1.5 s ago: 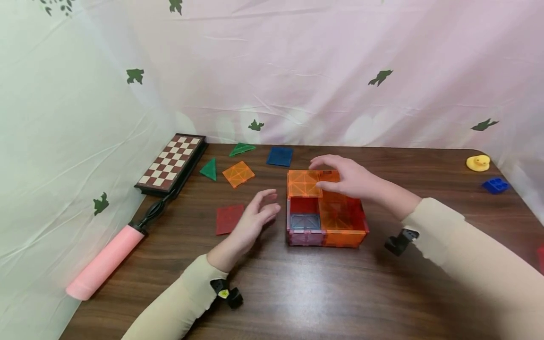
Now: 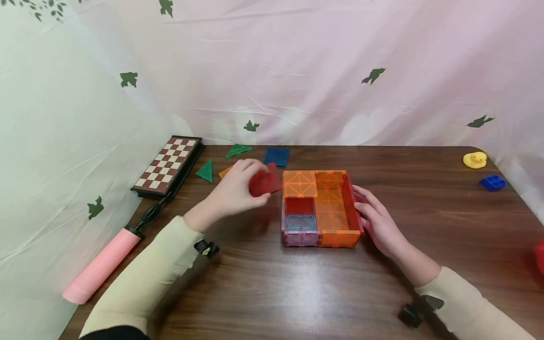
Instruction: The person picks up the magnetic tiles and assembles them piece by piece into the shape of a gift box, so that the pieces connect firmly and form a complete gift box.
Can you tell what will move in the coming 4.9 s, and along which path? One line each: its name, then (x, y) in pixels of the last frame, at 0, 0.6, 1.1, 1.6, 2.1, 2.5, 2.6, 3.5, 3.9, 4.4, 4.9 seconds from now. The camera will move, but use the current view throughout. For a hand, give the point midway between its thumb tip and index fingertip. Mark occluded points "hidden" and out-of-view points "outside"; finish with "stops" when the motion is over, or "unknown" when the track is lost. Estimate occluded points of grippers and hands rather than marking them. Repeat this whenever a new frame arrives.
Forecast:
red square magnetic tile: (266, 180) (339, 178) (340, 182) (334, 182) stops
orange square magnetic tile: (225, 173) (225, 173) (225, 173) (225, 173) (243, 174) (245, 173) (246, 172) (297, 200) (307, 214) stops
left hand: (272, 185) (343, 184) (344, 188) (293, 163) (247, 174) (247, 174) (250, 173) (307, 205) (316, 222) stops

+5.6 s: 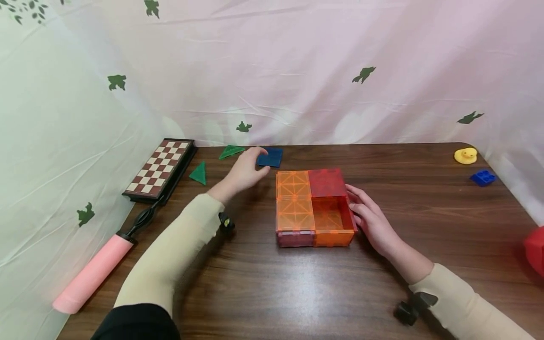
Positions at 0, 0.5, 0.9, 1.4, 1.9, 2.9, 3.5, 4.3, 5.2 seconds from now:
red square magnetic tile: (326, 182) (326, 182) (326, 182) (326, 182) (326, 182) (326, 182) (326, 182) (326, 182) (312, 175)
orange square magnetic tile: (296, 215) (296, 215) (296, 215) (296, 215) (296, 215) (296, 215) (296, 215) (296, 215) (307, 220)
blue square magnetic tile: (270, 159) (273, 158) (274, 159) (270, 160) (297, 172) (343, 214) (334, 213) (334, 213) (335, 198)
left hand: (272, 160) (277, 157) (279, 159) (277, 159) (307, 174) (353, 220) (328, 200) (280, 182) (274, 192)
right hand: (352, 194) (349, 178) (342, 178) (342, 179) (342, 180) (344, 176) (344, 176) (351, 187) (356, 200)

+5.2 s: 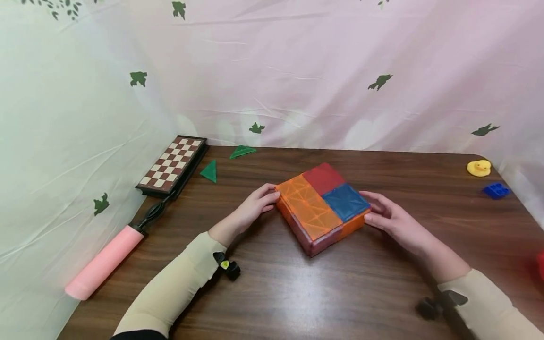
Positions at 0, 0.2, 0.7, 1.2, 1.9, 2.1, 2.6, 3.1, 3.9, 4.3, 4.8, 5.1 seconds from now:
red square magnetic tile: (324, 178) (314, 177) (308, 190) (312, 187) stops
orange square magnetic tile: (319, 221) (329, 221) (348, 221) stops
blue square magnetic tile: (346, 202) (345, 194) (343, 190) (348, 190) stops
multicolored magnetic tile box: (322, 208) (320, 209) (330, 215) stops
green triangular magnetic tile: (210, 172) (210, 172) (210, 172) (210, 172) (215, 169) (219, 169) (236, 169) (291, 173) (311, 198) stops
green triangular magnetic tile: (242, 151) (242, 151) (242, 151) (242, 151) (242, 151) (242, 151) (242, 151) (242, 151) (242, 151) (242, 151) (247, 150) (252, 161)
left hand: (285, 193) (280, 209) (290, 243) (244, 184) (212, 170) (216, 170) (232, 167) (287, 173) (311, 199) (297, 166) (252, 159) (255, 171)
right hand: (367, 205) (367, 196) (359, 184) stops

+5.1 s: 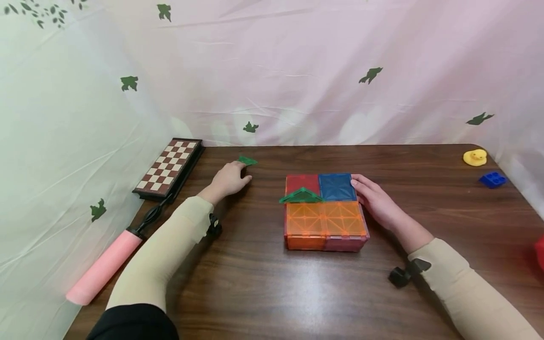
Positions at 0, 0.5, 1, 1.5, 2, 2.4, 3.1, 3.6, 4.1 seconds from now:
green triangular magnetic tile: (246, 161) (248, 167) (248, 169) (248, 172) (260, 162) (323, 169) (341, 192) stops
left hand: (251, 170) (248, 165) (248, 169) (248, 172) (261, 162) (320, 169) (343, 189) (347, 193) (329, 171)

